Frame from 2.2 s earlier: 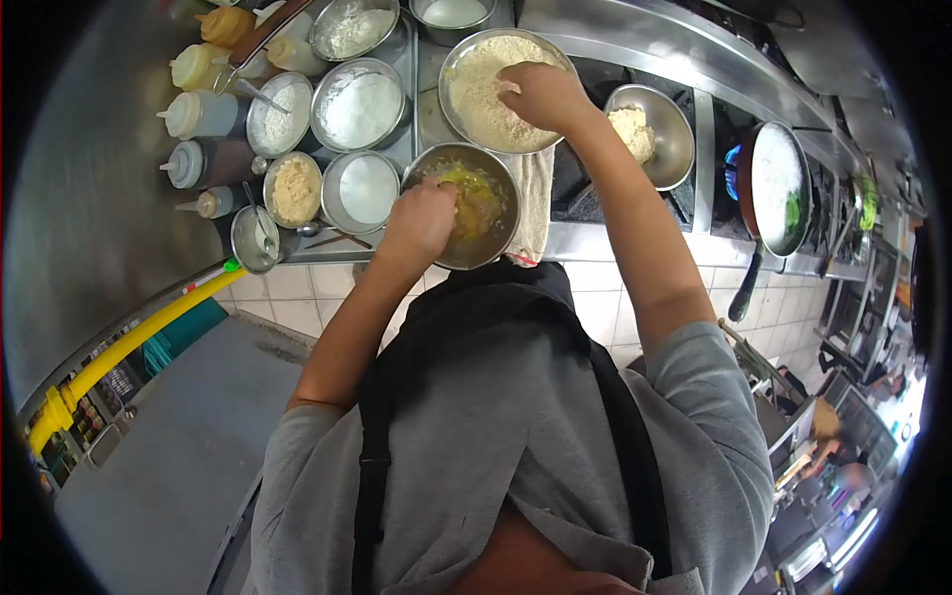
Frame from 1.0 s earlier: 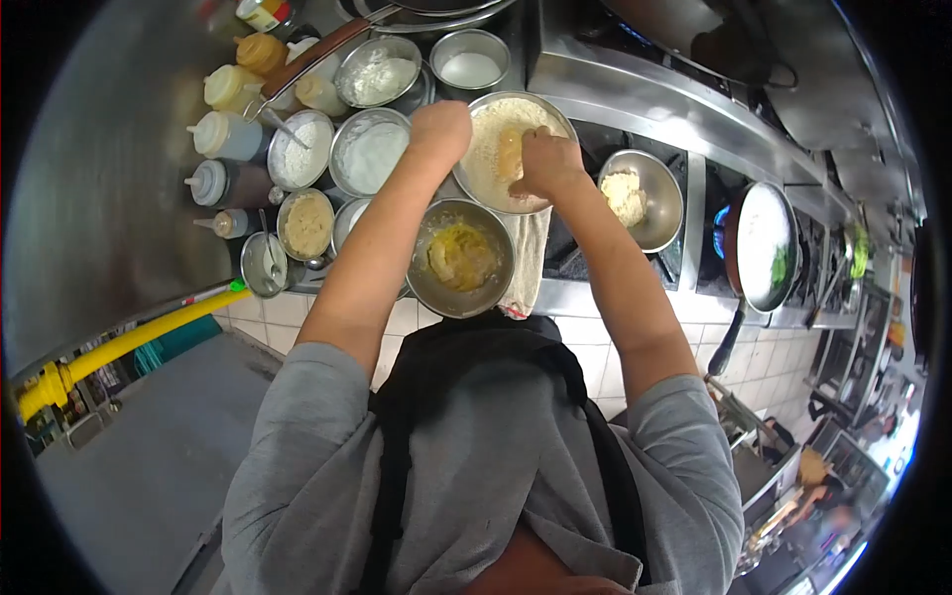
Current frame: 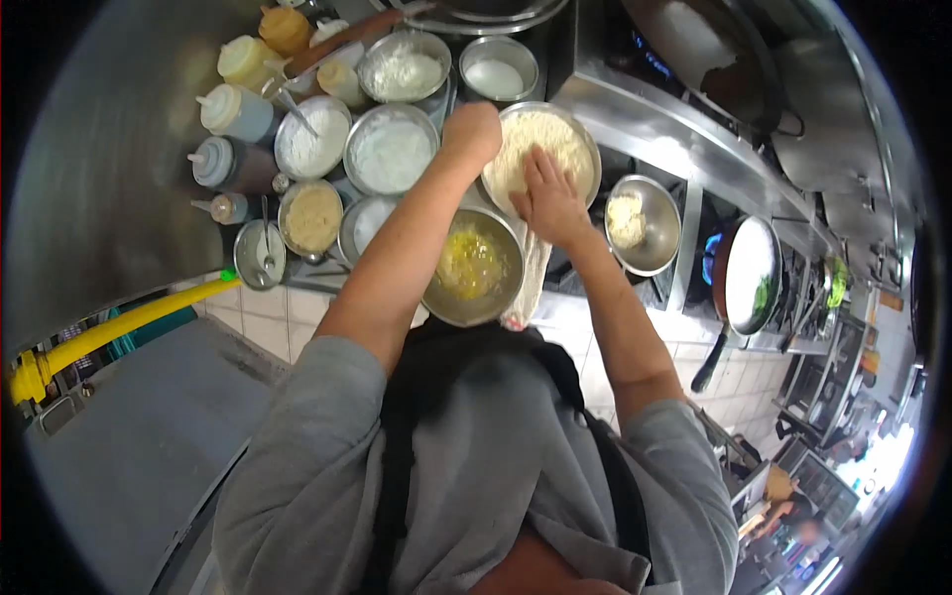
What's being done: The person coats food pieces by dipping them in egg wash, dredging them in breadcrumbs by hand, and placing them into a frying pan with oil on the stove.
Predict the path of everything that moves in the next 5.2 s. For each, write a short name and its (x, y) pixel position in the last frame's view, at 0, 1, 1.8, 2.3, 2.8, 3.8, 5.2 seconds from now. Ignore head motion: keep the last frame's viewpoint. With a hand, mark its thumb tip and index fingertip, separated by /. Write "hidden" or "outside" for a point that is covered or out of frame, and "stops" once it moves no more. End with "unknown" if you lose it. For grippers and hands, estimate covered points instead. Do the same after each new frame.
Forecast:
pale food piece: hidden hidden hidden hidden hidden (538, 160) (632, 218)
left hand: (484, 126)/(485, 127) (478, 122)/(477, 120) (471, 120)/(471, 120) (473, 122)/(473, 119) (471, 124)/(470, 122) (497, 127)/(475, 110) (453, 268)/(449, 268)
right hand: (515, 192)/(530, 157) (543, 190)/(553, 177) (509, 192)/(522, 157) (526, 186)/(532, 156) (519, 180)/(523, 153) (550, 159)/(543, 157) (537, 168)/(520, 152)

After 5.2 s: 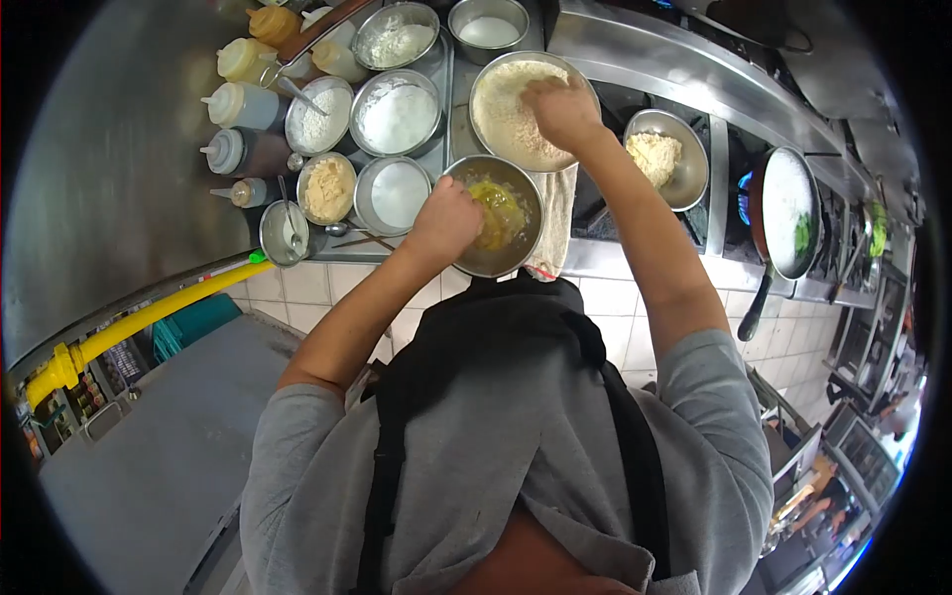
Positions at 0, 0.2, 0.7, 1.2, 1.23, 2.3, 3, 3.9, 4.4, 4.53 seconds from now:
pale food piece: (480, 216) (483, 218) (484, 207) (530, 112) (530, 112) hidden hidden hidden hidden hidden
left hand: (470, 219)/(467, 219) (470, 221)/(468, 218) (477, 220)/(470, 204) (497, 91)/(485, 78) (489, 86)/(479, 76) (473, 79)/(473, 79) stops
right hand: (544, 111)/(525, 98) (521, 113)/(501, 100) (558, 125)/(556, 108) (557, 133)/(568, 97) (553, 137)/(564, 98) (522, 119)/(525, 101) (538, 110)/(538, 86) (509, 128)/(517, 92) (515, 126)/(526, 87) (509, 134)/(515, 97)

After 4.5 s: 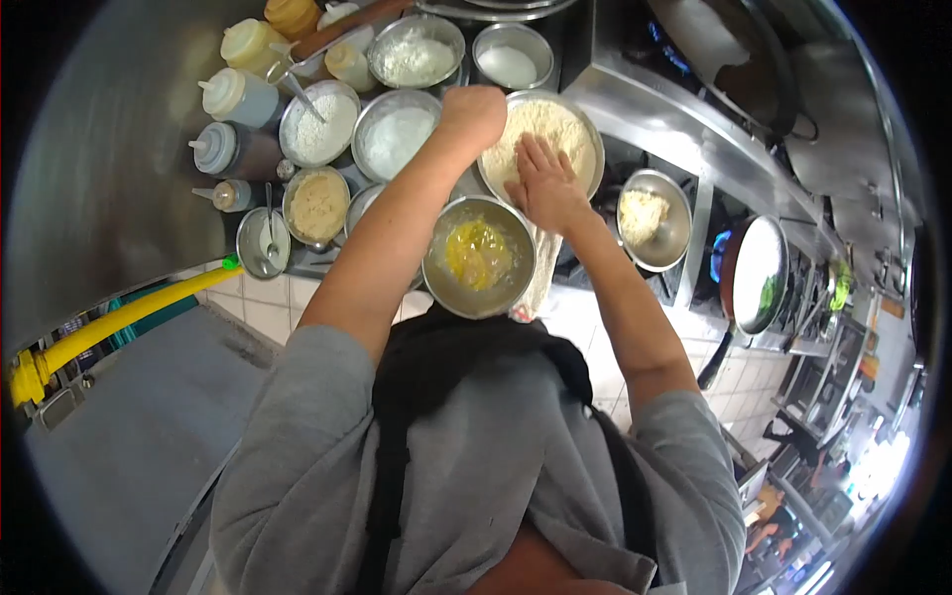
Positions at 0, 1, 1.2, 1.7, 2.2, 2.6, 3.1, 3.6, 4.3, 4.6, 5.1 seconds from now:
pale food piece: hidden hidden hidden hidden hidden hidden hidden hidden (546, 162) (613, 160) (551, 176)
right hand: (513, 178)/(525, 140) (524, 167)/(530, 134) (543, 172)/(555, 139) (521, 177)/(532, 141) (517, 183)/(524, 147) (526, 179)/(531, 151) (527, 173)/(528, 146) (540, 163)/(541, 141) (560, 147)/(555, 156) (627, 165)/(614, 161) (556, 185)/(573, 169)

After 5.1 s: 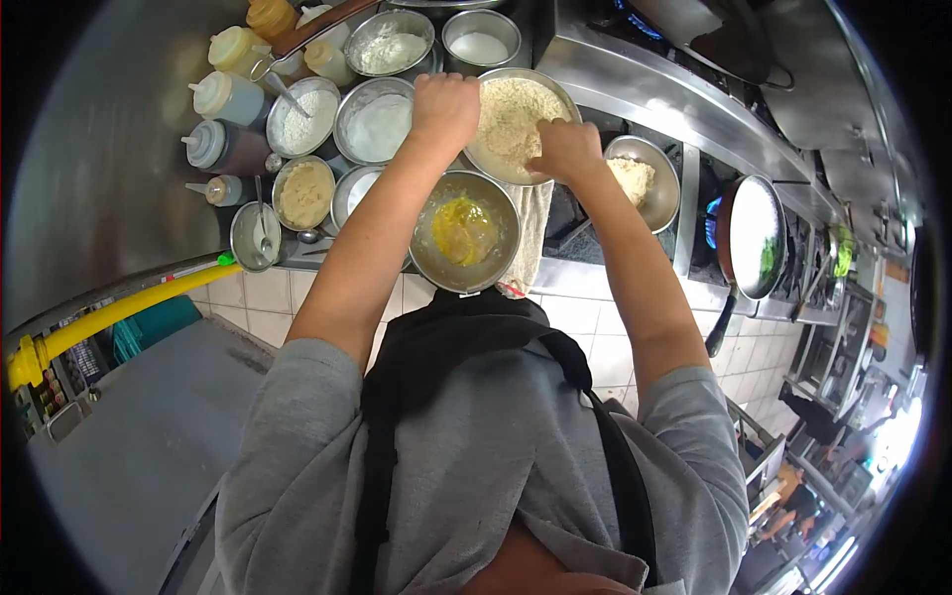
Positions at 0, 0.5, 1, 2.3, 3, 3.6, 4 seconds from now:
pale food piece: (528, 146) (500, 140) (512, 123) hidden hidden hidden (524, 110)
right hand: (535, 155)/(550, 139) (515, 141)/(510, 124) (524, 111)/(526, 99) (495, 152)/(500, 117) (511, 152)/(507, 124) (503, 145)/(502, 116) (526, 117)/(529, 110)

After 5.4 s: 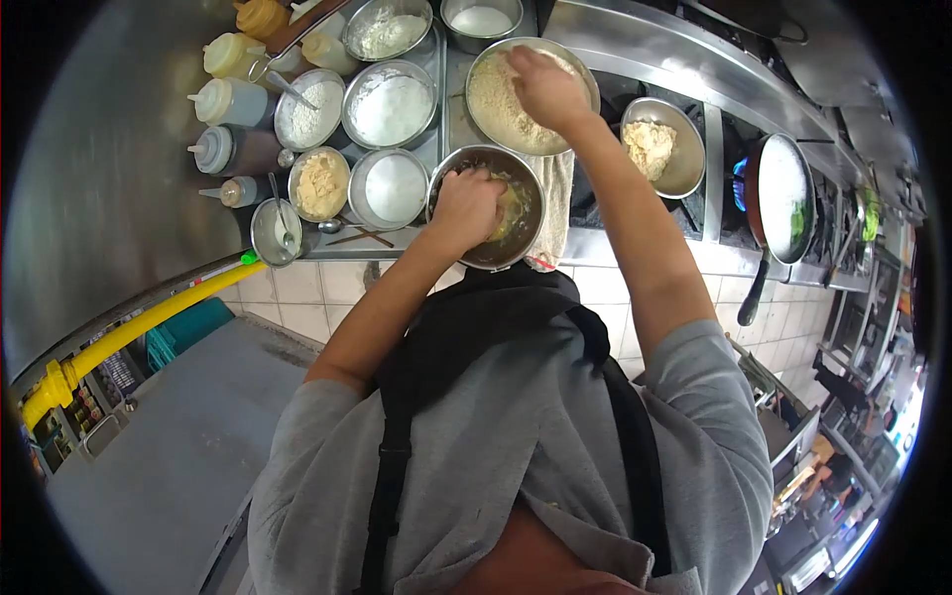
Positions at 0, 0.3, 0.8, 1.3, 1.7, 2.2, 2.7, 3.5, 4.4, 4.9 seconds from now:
pale food piece: (501, 201) (501, 199) (493, 180) (531, 97) (524, 94) (529, 99) hidden hidden hidden (512, 89)
left hand: (496, 207)/(499, 198) (496, 209)/(497, 201) (490, 188)/(487, 175) (522, 97)/(513, 81) (470, 66)/(471, 65) (467, 68)/(470, 73) (468, 70)/(471, 74) (467, 68)/(470, 72) (468, 69)/(471, 74) (469, 66)/(469, 66)
right hand: (516, 75)/(506, 52) (537, 87)/(529, 77) (561, 97)/(559, 85) (591, 103)/(599, 86) (539, 120)/(553, 88) (548, 113)/(553, 91) (535, 106)/(539, 81) (527, 122)/(522, 94) (509, 118)/(522, 79) (515, 118)/(519, 72)

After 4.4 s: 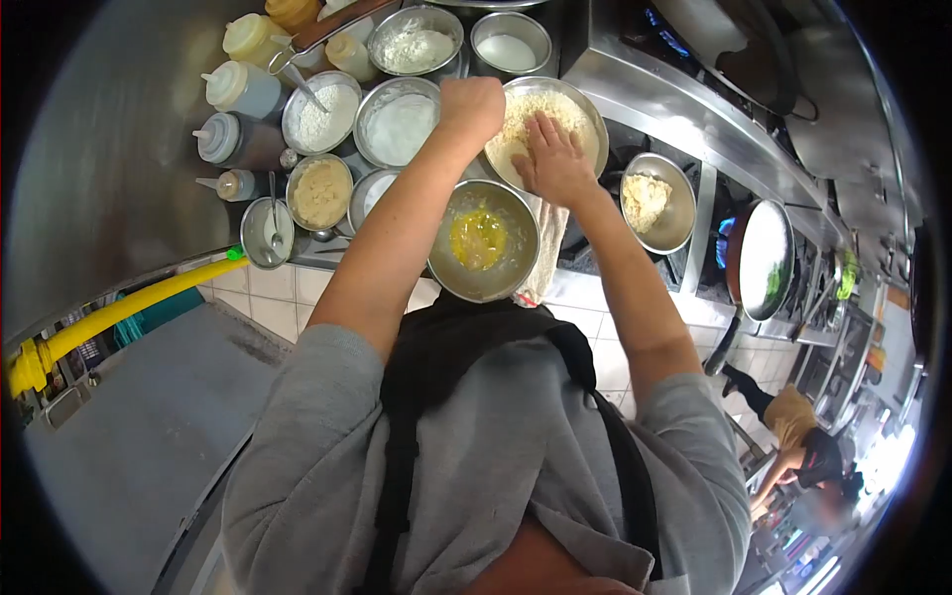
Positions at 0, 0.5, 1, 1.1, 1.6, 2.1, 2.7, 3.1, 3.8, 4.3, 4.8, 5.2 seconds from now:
pale food piece: hidden (529, 129) (542, 155) (544, 154) hidden hidden hidden hidden (654, 204) (676, 206) stops
left hand: (487, 101)/(489, 105) (490, 98)/(489, 97) (487, 105)/(489, 106) (486, 105)/(487, 107) (488, 105)/(487, 105) (488, 101)/(486, 104) (488, 102)/(486, 104) (490, 105)/(489, 106) (463, 175)/(451, 148) (481, 242)/(479, 240) (474, 248)/(473, 244) (483, 247)/(480, 238)
right hand: (519, 156)/(538, 119) (525, 158)/(537, 113) (547, 170)/(564, 158) (549, 162)/(561, 157) (522, 125)/(528, 130) (530, 122)/(534, 126) (545, 129)/(549, 129) (546, 131)/(553, 126) (663, 212)/(670, 196) (611, 177)/(616, 154) (533, 134)/(519, 121) (581, 138)/(577, 123)

